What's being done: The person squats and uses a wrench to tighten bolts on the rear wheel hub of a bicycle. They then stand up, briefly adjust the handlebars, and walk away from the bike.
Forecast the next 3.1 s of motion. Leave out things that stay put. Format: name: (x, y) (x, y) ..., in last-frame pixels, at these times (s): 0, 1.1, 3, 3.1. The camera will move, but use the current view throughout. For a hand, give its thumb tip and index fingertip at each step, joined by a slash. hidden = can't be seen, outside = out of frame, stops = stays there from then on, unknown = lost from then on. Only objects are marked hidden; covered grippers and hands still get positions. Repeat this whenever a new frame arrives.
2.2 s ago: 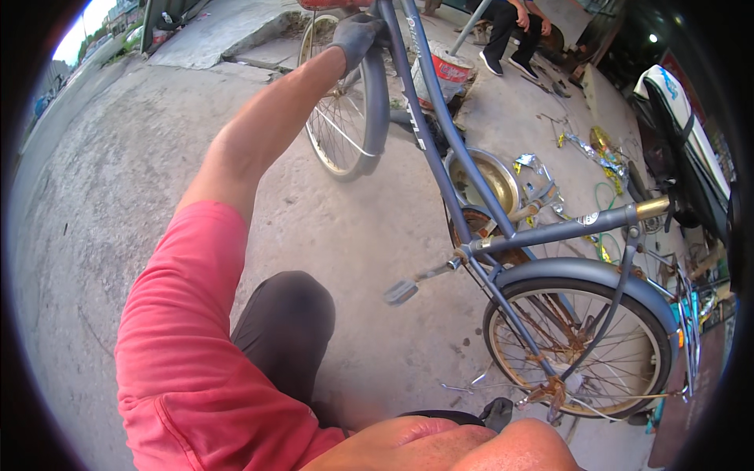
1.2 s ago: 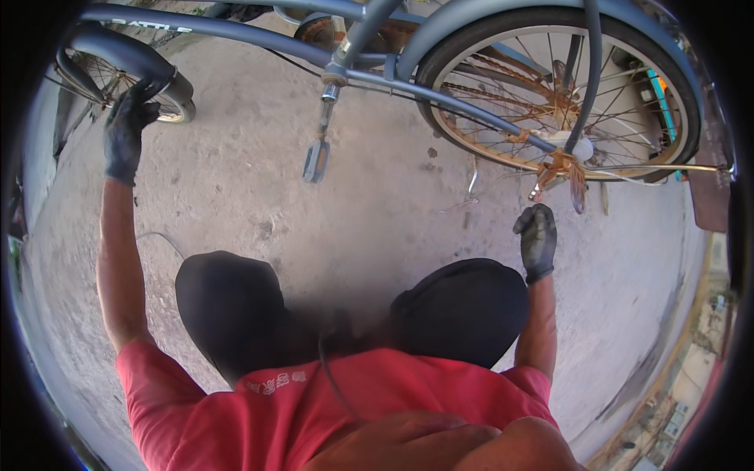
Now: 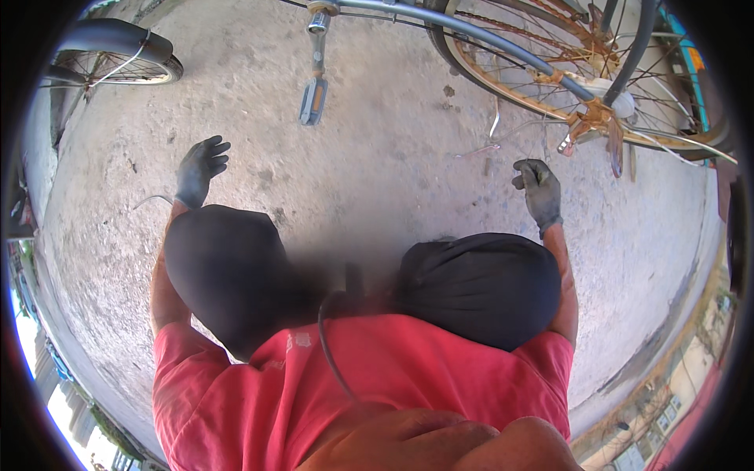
left hand: (204, 143)/(218, 137) (218, 143)/(230, 138) stops
right hand: (525, 168)/(519, 166) (472, 208)/(481, 202) (498, 136)/(489, 136) (498, 132)/(489, 132)

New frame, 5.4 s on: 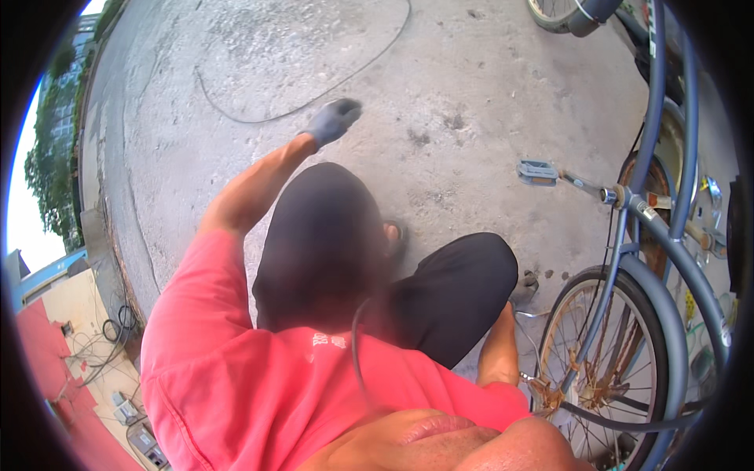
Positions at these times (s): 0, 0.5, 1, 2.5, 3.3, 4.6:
left hand: (348, 115)/(349, 112) (469, 133)/(482, 113) (470, 131)/(484, 113) (566, 364)/(566, 368) (557, 361)/(558, 363) (539, 328)/(537, 328)
right hand: (530, 276)/(525, 274) (528, 272)/(522, 272) (527, 272)/(521, 270) (514, 294)/(511, 291) (517, 303)/(512, 297) (513, 317)/(510, 308)

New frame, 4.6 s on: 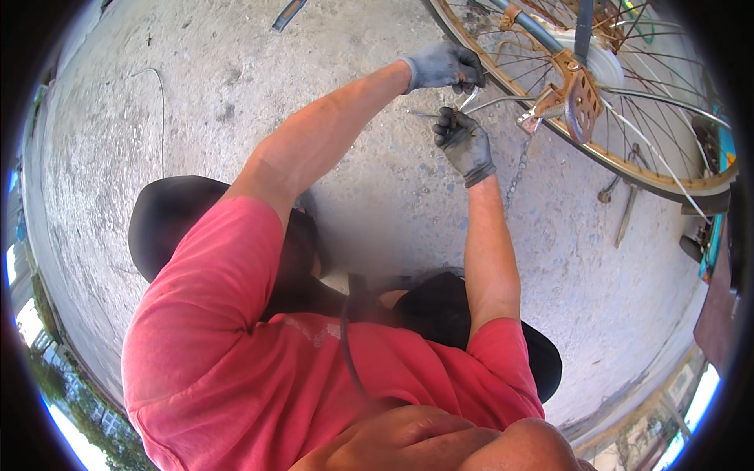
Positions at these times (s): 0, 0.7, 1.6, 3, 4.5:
left hand: (477, 78)/(478, 83) (477, 81)/(480, 86) (472, 86)/(487, 88) (482, 102)/(487, 98) (521, 36)/(527, 32)
right hand: (459, 115)/(446, 111) (463, 113)/(451, 110) (482, 96)/(470, 86) (475, 117)/(459, 109) (485, 106)/(470, 99)

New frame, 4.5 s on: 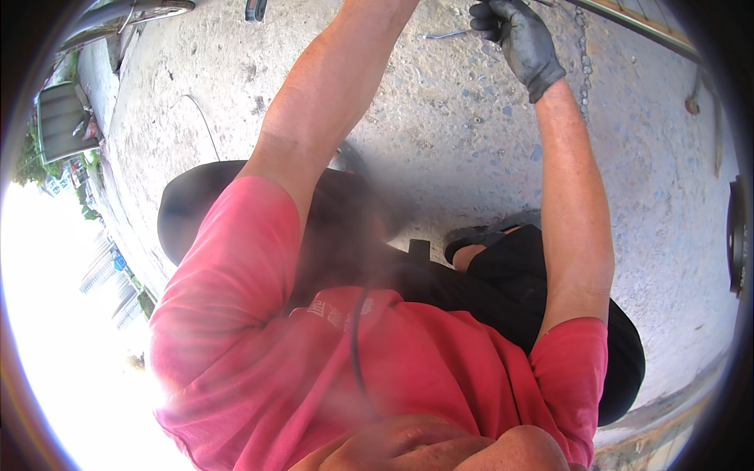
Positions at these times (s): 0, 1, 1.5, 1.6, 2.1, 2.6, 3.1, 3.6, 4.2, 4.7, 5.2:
right hand: (498, 0)/outside (486, 11)/(462, 6) (497, 19)/(478, 15) (497, 15)/(478, 10) (478, 11)/(461, 9) (493, 16)/outside outside/(477, 4) (498, 5)/outside stops

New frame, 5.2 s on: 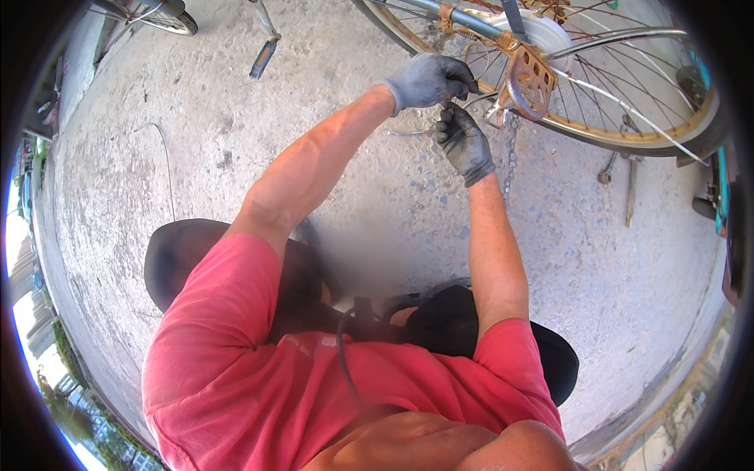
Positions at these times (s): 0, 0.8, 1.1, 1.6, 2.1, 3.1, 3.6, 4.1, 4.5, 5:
left hand: (460, 89)/(470, 87) (465, 89)/(472, 89) (456, 88)/(468, 86) (470, 93)/(477, 87) (468, 101)/(472, 93) (470, 58)/(480, 37) (466, 40)/(482, 39) (475, 45)/(481, 35) (473, 34)/(486, 32) (473, 28)/(486, 32)
right hand: (460, 112)/(447, 103) (462, 112)/(449, 102) (461, 113)/(450, 101) (474, 105)/(465, 94) (476, 105)/(464, 99) (464, 78)/(465, 69) (492, 59)/(472, 49) (485, 49)/(474, 39) (492, 39)/(475, 31) (497, 28)/(477, 19)

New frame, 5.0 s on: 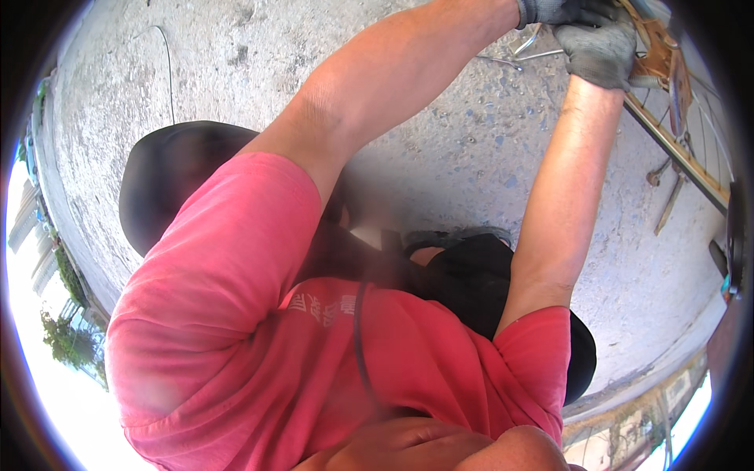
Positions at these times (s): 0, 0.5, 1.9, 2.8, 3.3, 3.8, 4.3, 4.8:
right hand: (629, 0)/outside (630, 4)/outside (629, 5)/outside (625, 15)/outside (630, 20)/outside (626, 13)/outside (619, 19)/(607, 4) (618, 18)/(606, 3)

